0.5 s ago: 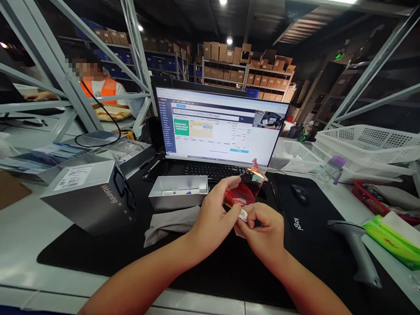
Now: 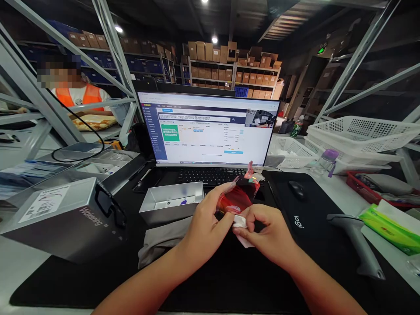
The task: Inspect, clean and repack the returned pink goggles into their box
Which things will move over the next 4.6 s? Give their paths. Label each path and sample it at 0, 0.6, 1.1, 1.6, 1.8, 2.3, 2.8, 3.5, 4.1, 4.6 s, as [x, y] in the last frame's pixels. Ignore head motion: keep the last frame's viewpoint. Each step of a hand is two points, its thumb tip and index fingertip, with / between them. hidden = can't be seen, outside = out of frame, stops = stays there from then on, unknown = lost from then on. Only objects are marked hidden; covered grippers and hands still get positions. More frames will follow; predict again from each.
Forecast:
pink goggles with mirrored lens: [236, 197] [238, 198] [225, 187] [229, 188] [227, 187] [225, 190] [223, 190] [219, 185] [214, 186] [232, 191]
crumpled white tissue: [241, 227] [310, 198] [276, 208] stops
light grey cleaning cloth: [261, 175] [261, 175] [261, 175] [261, 175] [269, 177] [255, 203] [237, 206] [190, 263] [158, 242] [222, 196]
left hand: [229, 209]/[235, 184] [222, 206]/[236, 183] [216, 195]/[222, 172] [218, 196]/[224, 174] [217, 195]/[222, 173] [213, 200]/[223, 177] [210, 200]/[221, 176] [209, 197]/[216, 173] [211, 195]/[215, 175] [224, 203]/[229, 180]
right hand: [236, 225]/[255, 233] [305, 196]/[306, 193] [276, 187]/[271, 184] [263, 175]/[265, 173] [278, 168]/[274, 169] [293, 174]/[292, 181] [282, 179]/[299, 185] [269, 220]/[272, 223] [228, 210]/[222, 212] [239, 189]/[242, 183]

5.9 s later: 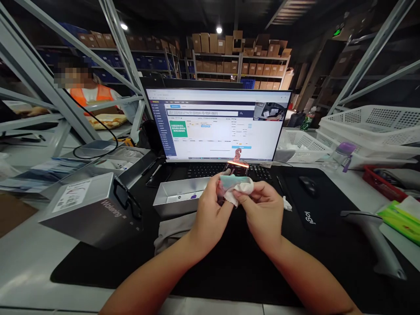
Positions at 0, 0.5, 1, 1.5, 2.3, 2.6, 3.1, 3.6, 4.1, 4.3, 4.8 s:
pink goggles with mirrored lens: [233, 179] [230, 182] [245, 185] [242, 189] [239, 186] [238, 182] [235, 181] [239, 182] [223, 175] [220, 178] [233, 174]
light grey cleaning cloth: [238, 188] [239, 196] [257, 181] [254, 186] [247, 187] [241, 189] [239, 189] [254, 186] [248, 178] [238, 189] [244, 186]
left hand: [232, 194]/[228, 176] [230, 194]/[224, 173] [235, 202]/[239, 181] [235, 201]/[239, 182] [232, 198]/[234, 175] [233, 196]/[234, 173] [233, 197]/[230, 179] [229, 196]/[234, 174] [217, 188]/[216, 163] [215, 187]/[215, 162] [223, 193]/[227, 168]
right hand: [233, 190]/[242, 190] [234, 198]/[239, 206] [254, 177]/[266, 182] [251, 175]/[261, 180] [250, 178]/[263, 196] [239, 188]/[261, 202] [236, 196]/[254, 217] [265, 167]/[273, 171] [260, 176]/[262, 163] [244, 191]/[249, 166] [231, 191]/[249, 181]

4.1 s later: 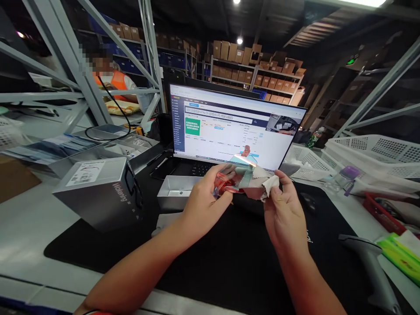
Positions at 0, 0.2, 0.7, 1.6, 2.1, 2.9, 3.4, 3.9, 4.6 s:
pink goggles with mirrored lens: [236, 178] [233, 180] [246, 178] [249, 204] [244, 211] [242, 214] [242, 216] [240, 215] [243, 217]
light grey cleaning cloth: [261, 184] [250, 193] [256, 191] [286, 191] [258, 219] [242, 229] [252, 230] [252, 231] [256, 233]
left hand: [228, 188]/[231, 164] [227, 188]/[231, 164] [233, 195]/[241, 171] [231, 199]/[245, 185] [236, 203]/[246, 194] [237, 206]/[241, 208] [235, 206]/[236, 206] [230, 203]/[232, 206] [232, 205]/[238, 205]
right hand: [274, 184]/[275, 172] [257, 195]/[262, 173] [244, 193]/[260, 187] [291, 201]/[310, 213] [260, 221]/[277, 223] [239, 220]/[269, 226] [245, 230]/[275, 227] [251, 236]/[283, 229] [261, 230]/[284, 234]

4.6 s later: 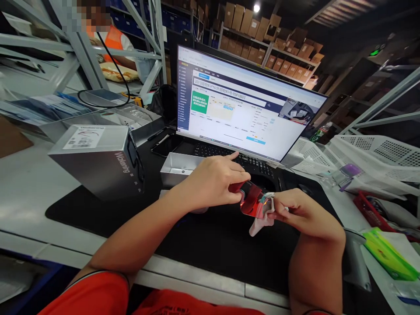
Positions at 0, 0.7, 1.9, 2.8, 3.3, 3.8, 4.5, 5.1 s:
pink goggles with mirrored lens: [251, 199] [246, 198] [274, 192] [270, 182] [274, 185] [264, 184] [252, 213] [254, 225]
light grey cleaning cloth: [263, 215] [252, 211] [291, 196] [280, 179] [290, 183] [331, 183] [262, 217] [270, 231]
left hand: [241, 187]/[247, 187] [242, 185]/[248, 184] [250, 198]/[270, 195] [258, 192]/[261, 193] [260, 193]/[261, 197] [245, 183]/[249, 189] [251, 208]/[248, 211] [250, 218]/[248, 218]
right hand: [270, 213]/[290, 219] [258, 210]/[279, 217] [294, 180]/[316, 196] [300, 176]/[294, 200] [307, 174]/[314, 199] [349, 183]/[382, 217] [255, 207]/[281, 209] [264, 231]/[293, 222]

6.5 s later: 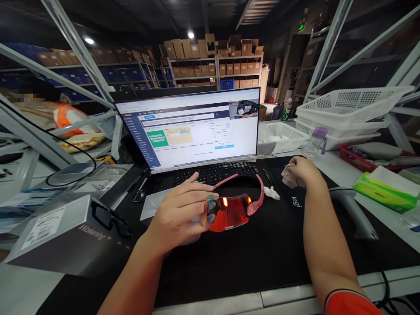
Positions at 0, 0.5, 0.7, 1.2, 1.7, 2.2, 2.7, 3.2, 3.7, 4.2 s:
pink goggles with mirrored lens: [229, 211] [228, 209] [228, 208] [232, 207] [229, 207] [227, 205] [213, 189] [207, 187] [212, 193] [213, 190]
light grey cleaning cloth: [290, 175] [280, 161] [268, 177] [271, 166] [280, 178] [280, 178] [282, 178] [261, 164] [225, 179] [252, 169]
left hand: [214, 213]/[217, 209] [214, 211]/[216, 208] [214, 210]/[216, 209] [212, 211]/[216, 212] [212, 215]/[214, 214] [211, 214]/[211, 214] [204, 208]/[197, 213] [196, 178]/[206, 193] [208, 182]/[220, 201] [206, 180]/[217, 197]
right hand: [288, 168]/[289, 167] [283, 157]/[286, 157] [276, 168]/[279, 166] [284, 153]/[286, 153] [279, 169]/[281, 169] [281, 170]/[284, 172] [283, 170]/[285, 172] [278, 156]/[277, 157] [231, 175]/[242, 169] [269, 152]/[276, 149]

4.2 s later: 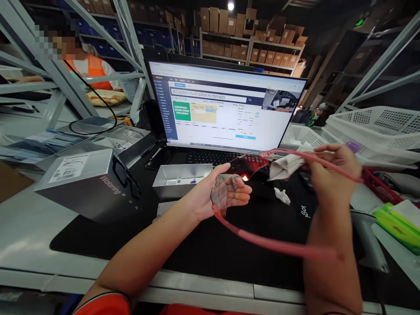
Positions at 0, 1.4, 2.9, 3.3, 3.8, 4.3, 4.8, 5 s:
pink goggles with mirrored lens: [236, 177] [221, 159] [237, 164] [273, 144] [268, 148] [269, 146] [308, 174] [298, 182]
light grey cleaning cloth: [284, 166] [295, 188] [295, 188] [295, 188] [295, 188] [295, 188] [295, 188] hidden
grey drawstring pouch: hidden [154, 214] [154, 214] [174, 214] [189, 220] [177, 221] stops
left hand: [230, 165]/[240, 184] [212, 150]/[220, 161] [225, 156]/[232, 173] [210, 217]/[206, 209] [187, 223]/[190, 216] [202, 235]/[207, 227] [245, 204]/[251, 201] [245, 209]/[251, 205]
right hand: [304, 153]/[313, 152] [305, 186]/[321, 162] [256, 175]/[254, 169] [298, 153]/[295, 155] [293, 155]/[292, 157] [292, 152]/[292, 152] [333, 187]/[330, 186] [321, 194]/[318, 192]

